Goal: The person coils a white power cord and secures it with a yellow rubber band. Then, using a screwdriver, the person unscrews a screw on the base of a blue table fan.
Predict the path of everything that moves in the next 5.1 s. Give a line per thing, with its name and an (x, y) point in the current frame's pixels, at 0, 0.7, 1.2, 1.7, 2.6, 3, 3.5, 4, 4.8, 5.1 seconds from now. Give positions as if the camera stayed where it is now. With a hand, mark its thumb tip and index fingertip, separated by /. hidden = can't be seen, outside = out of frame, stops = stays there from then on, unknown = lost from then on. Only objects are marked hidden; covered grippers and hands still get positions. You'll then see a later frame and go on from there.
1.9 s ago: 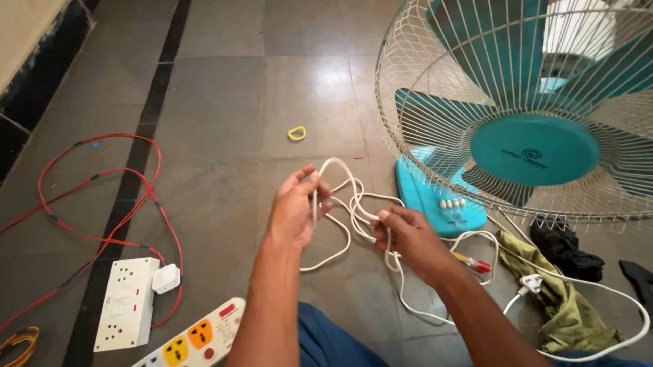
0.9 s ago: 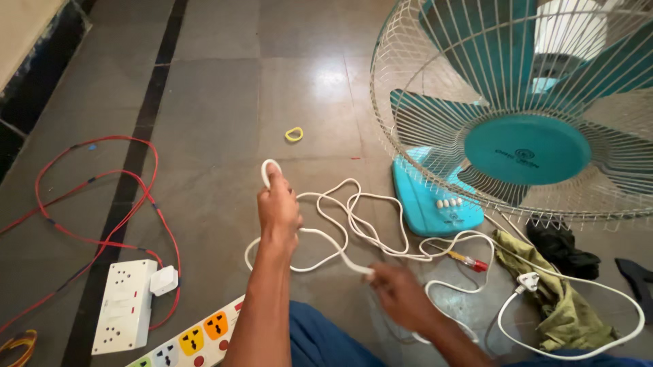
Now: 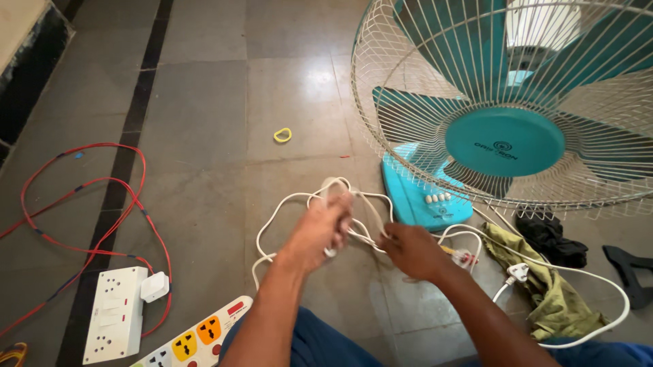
white power cord: (345, 209) (320, 221) (324, 221) (368, 228) (342, 212) (318, 209) (371, 229) (372, 228) (347, 217) (347, 207)
left hand: (349, 195)/(347, 212) (310, 176)/(304, 189) (319, 172)/(325, 186) (395, 247)/(380, 245) (354, 191)/(358, 203) (321, 178)/(328, 193) (393, 259)/(376, 229) (392, 236)/(384, 244) (377, 211)/(377, 219) (372, 204)/(367, 203)
right hand: (379, 240)/(391, 242) (383, 241)/(376, 254) (379, 276)/(381, 278) (399, 200)/(403, 213) (362, 233)/(361, 241) (353, 265)/(363, 267) (396, 233)/(398, 240) (406, 201)/(406, 210) (363, 235)/(360, 243) (359, 240)/(356, 241)

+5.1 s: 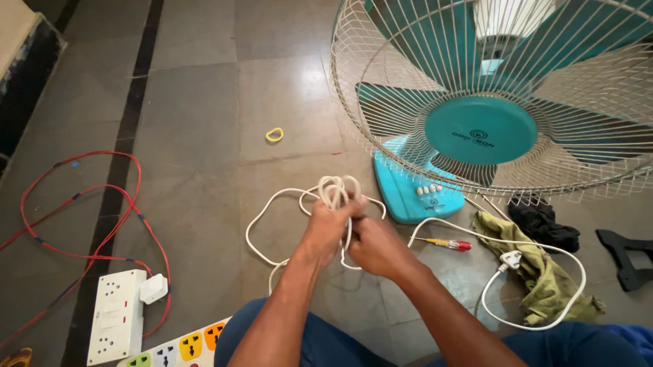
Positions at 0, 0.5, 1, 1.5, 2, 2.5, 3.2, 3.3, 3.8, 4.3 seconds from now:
white power cord: (337, 204) (308, 201) (361, 225) (319, 204) (325, 213) (309, 203) (334, 209) (301, 198) (315, 202) (342, 212)
left hand: (360, 199)/(355, 199) (332, 182)/(319, 193) (382, 237)/(375, 232) (337, 190)/(335, 205) (333, 188)/(333, 203) (332, 182)/(324, 201) (355, 202)/(352, 207) (311, 184)/(313, 180) (329, 177)/(330, 191) (357, 187)/(361, 208)
right hand: (349, 236)/(348, 236) (388, 250)/(383, 257) (376, 208)/(385, 212) (392, 209)/(394, 218) (343, 239)/(347, 246) (393, 262)/(390, 265) (397, 194)/(402, 208) (394, 217)/(404, 227) (391, 216)/(371, 217) (355, 205)/(353, 223)

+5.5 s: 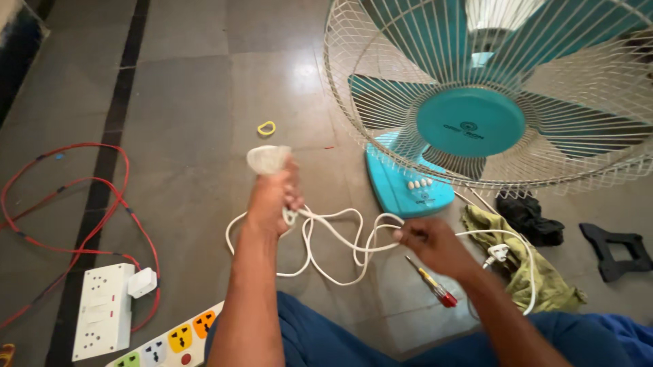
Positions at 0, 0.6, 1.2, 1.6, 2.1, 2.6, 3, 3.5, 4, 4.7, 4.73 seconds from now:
white power cord: (280, 186) (367, 232) (246, 194) (309, 197) (323, 198) (347, 203) (342, 204) (204, 187) (356, 219) (376, 222) (375, 222)
left hand: (295, 163)/(297, 169) (375, 252)/(366, 253) (251, 166)/(247, 169) (314, 168)/(317, 175) (349, 183)/(339, 180) (375, 207)/(370, 203) (372, 206)/(363, 202) (204, 160)/(210, 166) (364, 237)/(356, 207) (398, 242)/(393, 234) (400, 247)/(395, 235)
right hand: (398, 235)/(406, 244) (402, 183)/(412, 186) (378, 218)/(376, 232) (361, 218)/(360, 230) (362, 212)/(355, 215) (365, 194)/(361, 195) (368, 191)/(363, 204) (399, 259)/(403, 277) (419, 204)/(410, 221) (419, 175)/(415, 185) (413, 175)/(411, 187)

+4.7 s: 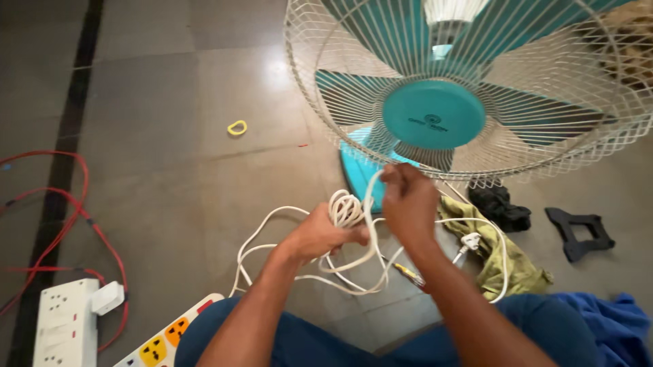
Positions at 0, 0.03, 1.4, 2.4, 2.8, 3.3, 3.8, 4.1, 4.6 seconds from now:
white power cord: (347, 216) (347, 216) (65, 220) (242, 184) (229, 183) (296, 190) (338, 205) (343, 213) (351, 214)
left hand: (369, 235)/(365, 228) (371, 239)/(366, 228) (87, 206)/(75, 215) (262, 157)/(250, 164) (238, 150)/(236, 164) (319, 179)/(314, 184) (354, 230)/(354, 207) (354, 240)/(355, 230) (356, 229)/(355, 219)
right hand: (387, 167)/(384, 178) (382, 168)/(381, 179) (586, 280)/(601, 267) (325, 266)/(332, 265) (354, 264)/(370, 274) (343, 240)/(346, 206) (325, 190)/(325, 187) (343, 180)/(342, 173) (376, 153)/(363, 180)

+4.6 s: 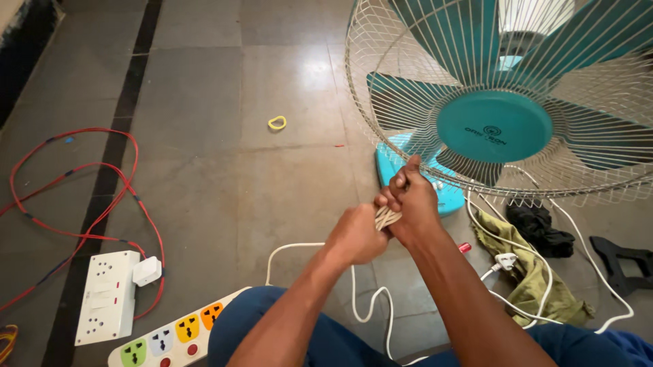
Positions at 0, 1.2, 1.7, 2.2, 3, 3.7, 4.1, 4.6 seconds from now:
white power cord: (386, 216) (370, 198) (366, 185) (361, 181) (363, 187) (381, 196) (401, 208) (396, 203)
yellow rubber band: (276, 123) (276, 123) (276, 123) (276, 123) (275, 122) (350, 179) (367, 199) (351, 194)
left hand: (389, 232)/(389, 221) (366, 229)/(364, 216) (364, 226)/(358, 198) (281, 138)/(270, 117) (278, 136)/(276, 133) (348, 179)/(349, 189) (356, 183)/(356, 192) (310, 176)/(309, 174)
right hand: (418, 156)/(401, 183) (351, 164)/(361, 178) (349, 176)/(337, 183) (346, 176)/(351, 190) (345, 182)/(351, 193) (365, 186)/(356, 189) (387, 196)/(385, 202) (384, 184)/(385, 192)

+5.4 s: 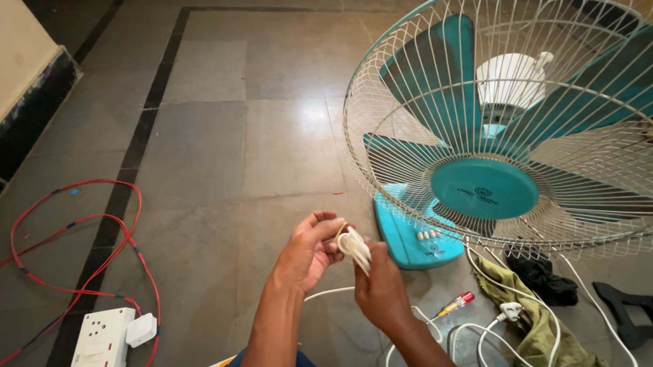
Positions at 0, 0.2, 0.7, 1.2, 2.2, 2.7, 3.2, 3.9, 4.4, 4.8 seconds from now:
white power cord: (358, 253) (350, 246) (344, 247) (368, 244) (390, 255) (371, 260) (363, 272) (356, 270) (361, 257) (345, 260)
yellow rubber band: (342, 230) (337, 223) (340, 227) (367, 254) (368, 259) (350, 256) (362, 267) (361, 277) (345, 260) (341, 250)
left hand: (334, 221)/(334, 216) (342, 228)/(331, 211) (339, 229)/(336, 232) (354, 239)/(343, 238) (345, 248)/(343, 252) (307, 213)/(335, 227) (351, 261)/(346, 235) (338, 251)/(332, 237) (342, 238)/(338, 223) (341, 240)/(333, 225)
right hand: (357, 260)/(364, 247) (355, 257)/(357, 234) (345, 259)/(349, 230) (367, 241)/(365, 248) (404, 242)/(383, 238) (374, 266)/(360, 257) (372, 261)/(373, 266) (363, 258)/(356, 261) (371, 256)/(373, 243) (348, 270)/(352, 243)

